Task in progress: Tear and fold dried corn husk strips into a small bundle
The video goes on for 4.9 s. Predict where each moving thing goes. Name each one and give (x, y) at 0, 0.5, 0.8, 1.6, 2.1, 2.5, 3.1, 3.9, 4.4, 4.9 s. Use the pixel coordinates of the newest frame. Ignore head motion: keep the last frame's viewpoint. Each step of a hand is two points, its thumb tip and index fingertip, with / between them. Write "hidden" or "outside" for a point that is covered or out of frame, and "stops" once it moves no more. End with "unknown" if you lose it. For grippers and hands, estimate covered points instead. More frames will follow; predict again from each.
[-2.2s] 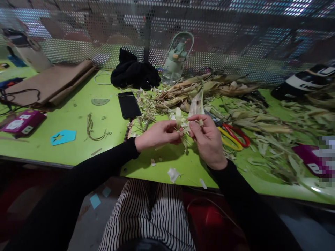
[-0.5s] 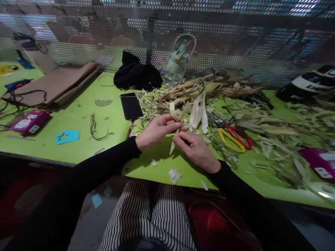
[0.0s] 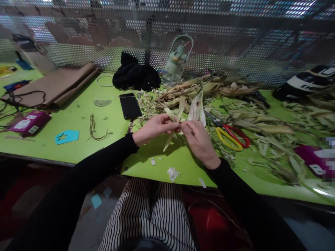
left hand: (181, 123)/(179, 124) (181, 127)/(176, 125) (179, 127)/(176, 128) (179, 125)/(179, 128) (180, 124)/(179, 129) (177, 122)/(181, 121) (177, 121)/(179, 121) (180, 128)/(182, 128) (176, 119)/(172, 119) (181, 131)/(177, 130)
right hand: (180, 122)/(178, 131) (179, 126)/(180, 130) (179, 127)/(179, 133) (179, 125)/(179, 132) (178, 125)/(178, 132) (178, 129)/(180, 134) (170, 137)/(175, 144) (184, 123)/(186, 124) (179, 127)/(180, 130) (179, 126)/(180, 128)

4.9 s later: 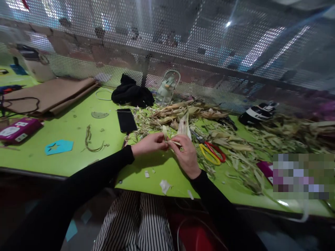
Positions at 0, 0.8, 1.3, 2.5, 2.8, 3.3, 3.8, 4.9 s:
small bundle of corn husk strips: (169, 140) (170, 140) (169, 140) (167, 143) (168, 143) (169, 145) (170, 147) (168, 147)
left hand: (171, 146)/(168, 145) (173, 143)/(169, 146) (169, 138)/(166, 143) (171, 143)/(168, 148) (174, 142)/(170, 147) (168, 144)/(171, 147) (172, 149)/(172, 149) (171, 150)/(175, 148)
right hand: (169, 142)/(170, 143) (168, 140)/(170, 141) (167, 143)/(168, 142) (172, 145)/(169, 144) (171, 144)/(169, 143) (172, 145)/(170, 144) (174, 147)/(171, 148) (171, 146)/(173, 145)

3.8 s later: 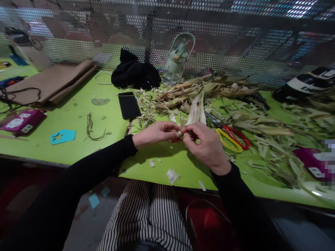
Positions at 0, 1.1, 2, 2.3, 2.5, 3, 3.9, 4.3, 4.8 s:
small bundle of corn husk strips: (180, 133) (178, 133) (179, 133) (180, 132) (183, 132) (179, 130) (184, 130) (184, 129) (187, 131)
left hand: (182, 136)/(183, 136) (182, 137)/(186, 134) (183, 135)/(185, 136) (184, 135)/(188, 133) (183, 135)/(188, 133) (181, 135)/(185, 132) (182, 136)/(181, 131) (186, 128)/(181, 129) (184, 133)/(182, 131)
right hand: (185, 133)/(181, 135) (181, 132)/(183, 131) (183, 131)/(180, 131) (184, 129)/(182, 130) (186, 127)/(186, 128) (181, 129)/(183, 129) (193, 120)/(189, 125) (187, 124)/(185, 125) (190, 121)/(190, 125)

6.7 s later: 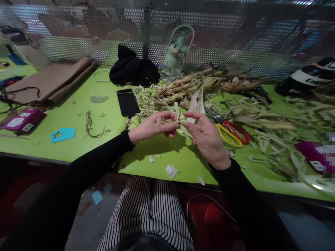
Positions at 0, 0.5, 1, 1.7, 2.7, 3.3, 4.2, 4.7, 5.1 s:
small bundle of corn husk strips: (180, 123) (180, 123) (181, 125) (181, 124) (177, 123) (180, 121) (185, 135) (182, 125) (178, 124)
left hand: (183, 125)/(178, 123) (183, 124)/(179, 122) (180, 124)/(176, 124) (173, 111)/(170, 109) (176, 121)/(171, 101) (180, 126)/(180, 118) (186, 143)/(186, 138) (180, 123)/(177, 113) (177, 120)/(174, 120)
right hand: (182, 121)/(181, 117) (176, 127)/(180, 124) (173, 130)/(176, 127) (180, 122)/(181, 119) (176, 127)/(178, 116) (178, 125)/(180, 116) (186, 118)/(180, 126) (184, 118)/(182, 125) (179, 124)/(181, 124)

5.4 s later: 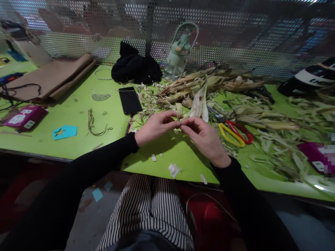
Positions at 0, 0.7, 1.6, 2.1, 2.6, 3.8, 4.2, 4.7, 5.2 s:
left hand: (182, 123)/(181, 119) (178, 130)/(175, 128) (187, 129)/(183, 128) (182, 134)/(181, 135) (183, 120)/(180, 131) (183, 120)/(176, 124) (186, 121)/(180, 130) (180, 127)/(176, 133) (181, 129)/(181, 130)
right hand: (180, 125)/(181, 125) (182, 123)/(183, 124) (184, 120)/(187, 122) (181, 124)/(184, 123) (182, 122)/(185, 124) (180, 126)/(182, 126) (186, 119)/(184, 123) (184, 121)/(182, 121) (187, 120)/(185, 121)

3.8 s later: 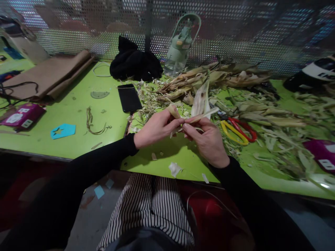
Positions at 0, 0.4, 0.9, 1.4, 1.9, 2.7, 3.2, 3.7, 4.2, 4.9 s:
left hand: (184, 118)/(177, 122) (188, 119)/(181, 128) (182, 125)/(177, 131) (182, 127)/(182, 128) (184, 125)/(182, 129) (185, 128)/(193, 127) (186, 119)/(186, 129) (185, 122)/(185, 127) (184, 126)/(182, 129) (190, 117)/(179, 124)
right hand: (181, 124)/(183, 124) (188, 117)/(185, 120) (185, 119)/(184, 119) (188, 118)/(186, 119) (184, 123)/(187, 122) (191, 118)/(190, 116) (183, 125)/(187, 120) (186, 124)/(190, 120) (185, 124)/(188, 123) (184, 124)/(182, 128)

